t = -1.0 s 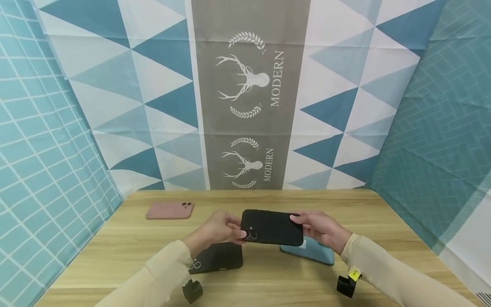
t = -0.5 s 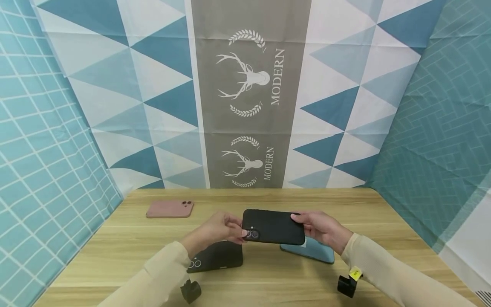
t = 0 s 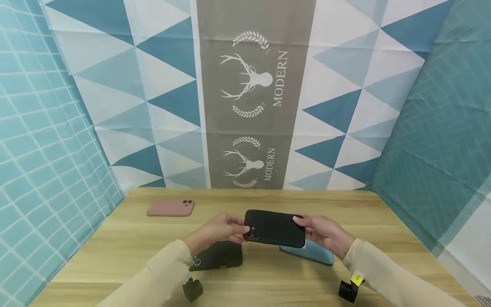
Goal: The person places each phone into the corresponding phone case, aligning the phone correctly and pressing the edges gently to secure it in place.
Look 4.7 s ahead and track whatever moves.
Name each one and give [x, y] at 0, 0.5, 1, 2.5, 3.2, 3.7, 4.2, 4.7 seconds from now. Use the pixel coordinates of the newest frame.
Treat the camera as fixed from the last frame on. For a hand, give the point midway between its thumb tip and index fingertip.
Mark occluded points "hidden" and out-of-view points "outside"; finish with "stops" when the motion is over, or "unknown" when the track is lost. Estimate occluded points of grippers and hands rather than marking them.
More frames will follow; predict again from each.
left hand: [243, 229] [245, 216] [245, 219] [245, 222] stops

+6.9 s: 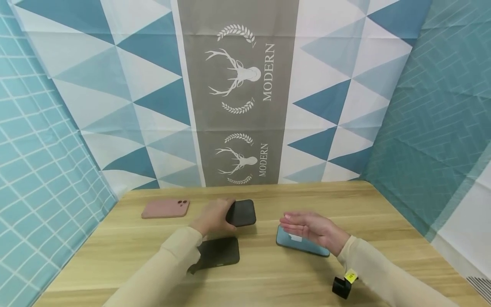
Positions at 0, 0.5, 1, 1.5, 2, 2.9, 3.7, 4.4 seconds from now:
phone in black case: [233, 214] [221, 218] [216, 221] [216, 225] stops
left hand: [231, 218] [220, 223] [215, 225] [214, 228] [215, 225] [202, 221] [181, 217] [171, 207]
right hand: [282, 217] [285, 214] [286, 211] [286, 214] [286, 216] [297, 240] stops

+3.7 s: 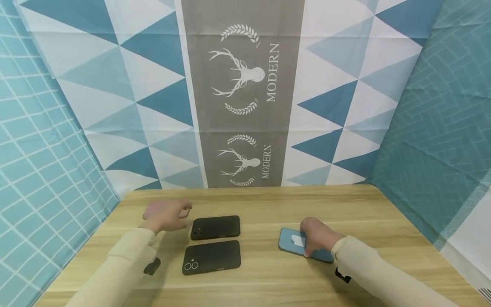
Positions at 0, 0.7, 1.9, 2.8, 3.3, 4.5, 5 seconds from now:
pink phone case: [165, 209] [165, 209] [165, 209] [168, 210] [170, 211] [186, 198] [213, 201]
left hand: [182, 219] [173, 209] [168, 208] unknown

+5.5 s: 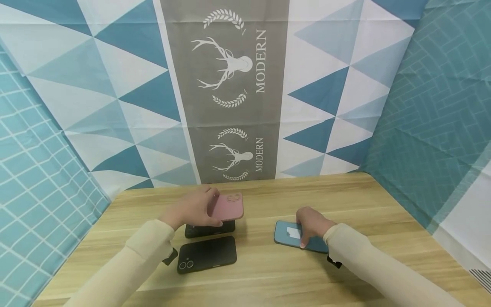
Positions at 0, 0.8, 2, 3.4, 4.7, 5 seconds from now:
pink phone case: [218, 208] [216, 218] [214, 220] [221, 222] [244, 220] [244, 219]
light blue phone: [301, 237] [301, 237] [301, 237] [281, 221] [275, 220] [275, 220]
left hand: [215, 211] [213, 220] [212, 222] [217, 223] [243, 222] [243, 222]
right hand: [298, 240] [310, 243] [309, 244] [293, 214] [272, 215] [271, 215]

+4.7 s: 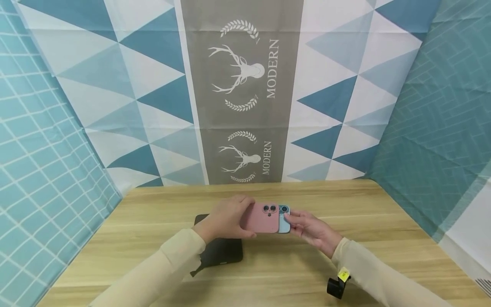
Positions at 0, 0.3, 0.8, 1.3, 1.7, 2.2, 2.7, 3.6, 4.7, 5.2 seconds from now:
pink phone case: [252, 218] [252, 218] [255, 221] [253, 221] [255, 224] [256, 226] [262, 225] [263, 220] [255, 218] [256, 217]
light blue phone: [282, 220] [282, 220] [283, 224] [281, 226] [283, 226] [285, 230] [289, 229] [294, 224] hidden hidden
left hand: [251, 220] [251, 220] [254, 224] [251, 224] [252, 226] [253, 230] [256, 228] [237, 221] stops
right hand: [279, 215] [278, 215] [274, 217] [270, 216] [264, 220] [262, 223] [267, 222] [273, 216] [273, 221] [274, 220]

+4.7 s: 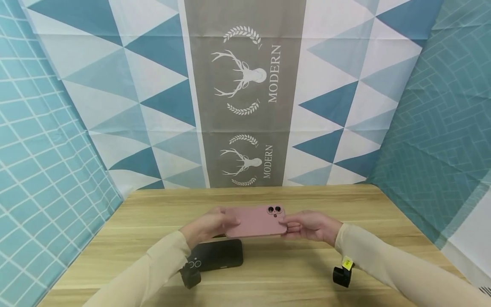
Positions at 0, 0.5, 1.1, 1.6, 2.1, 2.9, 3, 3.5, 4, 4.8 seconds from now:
pink phone case: [256, 221] [257, 220] [256, 218] [255, 216] [256, 218] [260, 236] [261, 239] [263, 245] [263, 246] [260, 239]
left hand: [236, 225] [236, 224] [237, 221] [237, 219] [237, 222] [240, 232] [241, 234] [242, 244] [242, 245] [240, 239]
right hand: [274, 224] [275, 223] [275, 222] [272, 224] [273, 223] [274, 232] [275, 236] [278, 243] [277, 243] [274, 237]

